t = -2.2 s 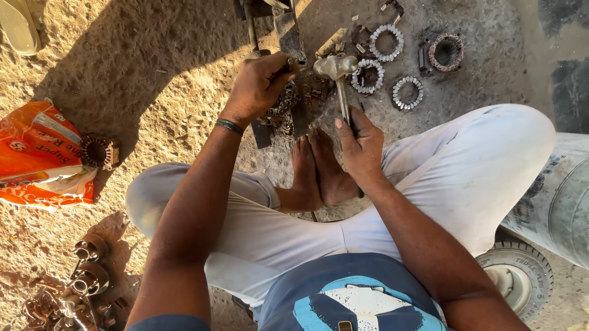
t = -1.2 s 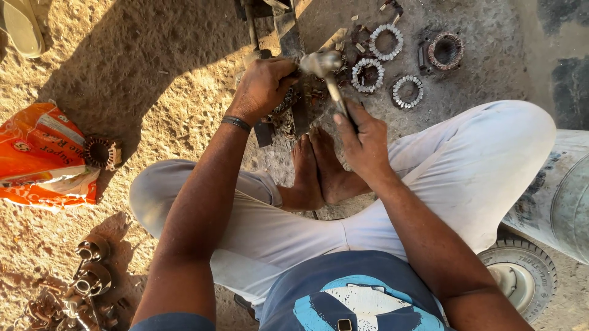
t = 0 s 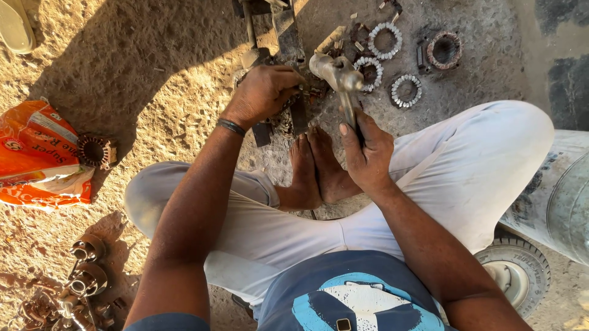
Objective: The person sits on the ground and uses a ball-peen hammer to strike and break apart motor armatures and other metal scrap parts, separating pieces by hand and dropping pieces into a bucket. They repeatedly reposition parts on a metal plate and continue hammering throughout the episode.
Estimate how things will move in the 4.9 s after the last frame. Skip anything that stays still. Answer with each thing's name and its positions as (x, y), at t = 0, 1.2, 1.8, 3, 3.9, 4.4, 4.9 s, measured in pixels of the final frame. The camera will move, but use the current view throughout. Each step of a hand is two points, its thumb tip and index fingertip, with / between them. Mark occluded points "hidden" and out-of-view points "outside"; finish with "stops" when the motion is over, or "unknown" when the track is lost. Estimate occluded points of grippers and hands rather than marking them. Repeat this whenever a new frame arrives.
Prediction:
ball-peen hammer: (345, 97) (344, 89) (350, 83) (348, 86) (342, 93) stops
small metal punch: (300, 85) (301, 86) hidden (299, 68) (299, 83) (298, 74) (297, 78)
left hand: (298, 88)/(304, 84) (298, 88)/(302, 83) (304, 77)/(305, 69) (301, 81)/(296, 75) (299, 88)/(300, 81) (299, 83)/(299, 74) (296, 87)/(297, 74)
right hand: (343, 125)/(346, 110) (342, 121)/(341, 106) (348, 114)/(349, 102) (344, 117)/(345, 102) (339, 124)/(340, 108) stops

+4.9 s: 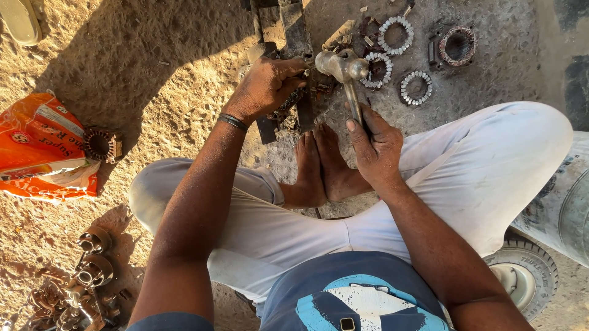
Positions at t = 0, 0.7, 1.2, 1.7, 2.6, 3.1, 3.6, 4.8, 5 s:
ball-peen hammer: (350, 90) (337, 97) (350, 95) (341, 94) (375, 78) (361, 83) (353, 87) (342, 107) (331, 102)
small metal punch: (306, 74) (306, 77) (307, 79) hidden hidden (304, 75) (300, 80) stops
left hand: (303, 83)/(305, 70) (303, 85)/(307, 78) (305, 84)/(305, 79) (306, 82)/(308, 79) (309, 68)/(314, 68) (308, 81)/(301, 80) (306, 86)/(306, 86) (303, 91)/(309, 88) (303, 92)/(306, 87)
right hand: (348, 123)/(349, 105) (343, 128)/(343, 111) (350, 126)/(350, 108) (346, 123)/(347, 106) (366, 109)/(365, 95) (355, 113)/(355, 100) (348, 118)/(350, 104) (344, 130)/(346, 108) (340, 131)/(340, 113)

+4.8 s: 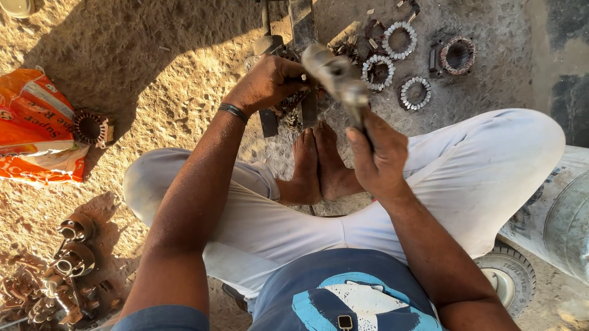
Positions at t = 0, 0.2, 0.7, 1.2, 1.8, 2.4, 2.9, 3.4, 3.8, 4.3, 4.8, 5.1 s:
ball-peen hammer: (350, 103) (337, 98) (354, 91) (363, 84) (359, 87) (334, 100) (339, 99) (362, 97) (378, 93) (362, 95) (368, 104) (357, 112)
small metal punch: (303, 78) (306, 78) (316, 79) (302, 77) (300, 74) hidden hidden (319, 89) (311, 79) (300, 65) (321, 89) hidden
left hand: (308, 86)/(313, 83) (307, 88)/(311, 82) (317, 84)/(316, 80) (309, 88)/(313, 84) (308, 86)/(312, 82) (309, 89)/(312, 86) (311, 93)/(312, 90) (313, 94)/(312, 89) (325, 86)/(318, 84) (305, 78)/(305, 77) (317, 96)/(320, 88) (318, 95)/(319, 88)
right hand: (350, 125)/(354, 104) (344, 128)/(345, 110) (354, 123)/(355, 105) (359, 115)/(361, 100) (355, 118)/(357, 101) (342, 130)/(347, 109) (348, 128)/(351, 112) (362, 134)/(363, 116) (370, 123)/(370, 109) (359, 126)/(358, 114) (361, 132)/(364, 119) (355, 138)/(358, 125)

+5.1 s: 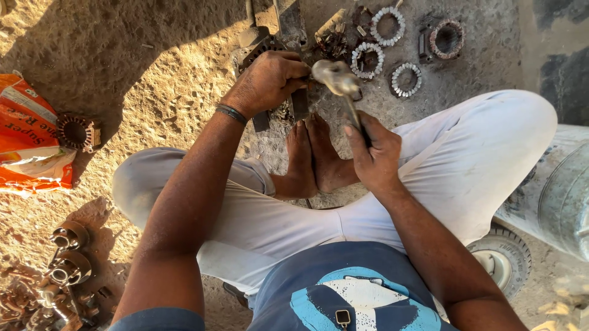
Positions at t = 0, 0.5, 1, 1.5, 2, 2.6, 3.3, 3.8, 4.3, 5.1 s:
ball-peen hammer: (347, 99) (342, 98) (365, 87) (359, 84) (346, 87) (343, 90) (343, 91) (339, 91) (349, 86) (343, 91)
small metal punch: hidden hidden hidden (297, 42) (286, 59) (281, 63) (246, 28) (255, 32) (260, 30) (273, 25)
slotted steel stator core: (269, 71) (269, 71) (269, 71) (269, 71) (269, 71) (269, 71) (269, 71) (271, 69) (277, 95) (274, 86)
left hand: (307, 84)/(308, 77) (308, 84)/(310, 77) (310, 82)/(307, 78) (297, 58)/(301, 57) (290, 70)/(282, 70) (284, 74)/(284, 66) (249, 40)/(257, 41) (263, 61)/(252, 45) (282, 79)/(290, 68) (281, 35)/(280, 38)
right hand: (347, 126)/(349, 113) (344, 127)/(344, 114) (357, 117)/(354, 109) (352, 113)/(349, 105) (344, 117)/(341, 110) (340, 121)/(339, 111) (337, 122)/(339, 113) (333, 120)/(335, 113) (341, 114)/(340, 106) (336, 116)/(335, 112)

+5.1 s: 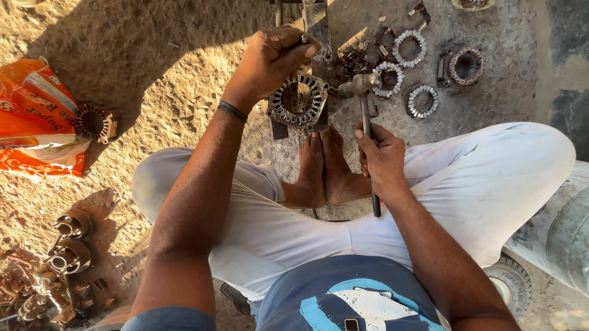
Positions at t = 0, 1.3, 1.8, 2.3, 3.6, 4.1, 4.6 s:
ball-peen hammer: (364, 109) (339, 107) (384, 91) (375, 98) (342, 106) (372, 91) (366, 128)
small metal punch: (305, 40) hidden (312, 73) (300, 52) hidden (321, 66) (271, 6)
left hand: (312, 50)/(310, 52) (313, 77)/(316, 69) (313, 81)/(318, 80) (313, 63)/(311, 62) (317, 74)/(323, 63) (326, 71)/(324, 68) (284, 16)/(282, 14)
right hand: (356, 133)/(355, 128) (345, 133)/(347, 120) (374, 118)/(369, 111) (367, 121)/(363, 114) (346, 134)/(348, 123) (366, 123)/(362, 115) (349, 139)/(345, 140)

